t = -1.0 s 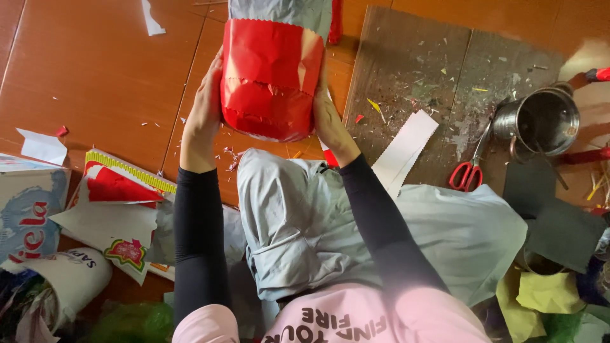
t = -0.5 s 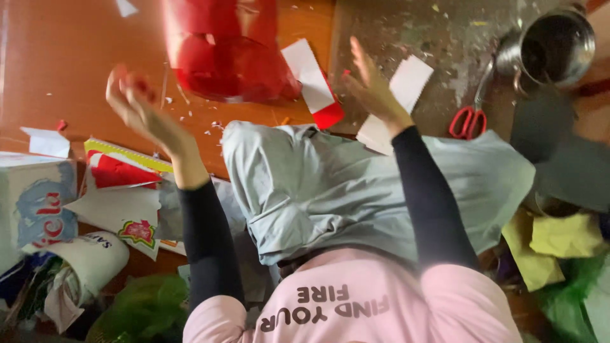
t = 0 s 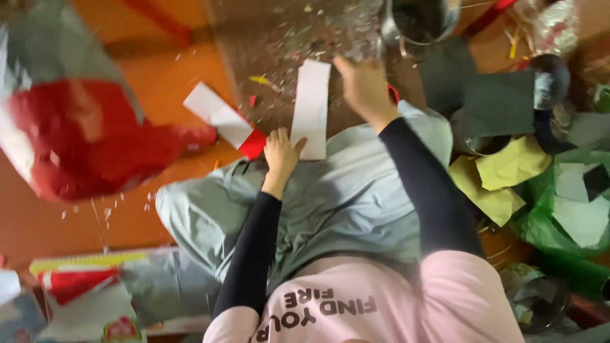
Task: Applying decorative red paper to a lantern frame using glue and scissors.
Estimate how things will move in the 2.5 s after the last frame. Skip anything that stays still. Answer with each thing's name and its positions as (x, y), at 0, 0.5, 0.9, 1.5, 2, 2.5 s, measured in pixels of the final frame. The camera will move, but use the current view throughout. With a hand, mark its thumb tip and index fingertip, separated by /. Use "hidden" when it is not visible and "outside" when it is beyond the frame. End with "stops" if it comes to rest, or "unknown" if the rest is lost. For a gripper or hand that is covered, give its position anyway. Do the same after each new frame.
thin glue brush stick: hidden hidden (408, 54) (313, 87) (304, 94) (305, 166)
left hand: (305, 139)/(287, 132) (300, 139)/(287, 130) (295, 134)/(290, 130) (300, 129)/(298, 130) (300, 137)/(304, 139) (298, 133)/(306, 134)
right hand: (348, 75)/(336, 61) (405, 66)/(410, 53) (402, 65)/(391, 64) (348, 109)/(342, 96) (339, 120)/(329, 104) (345, 190)/(336, 177)

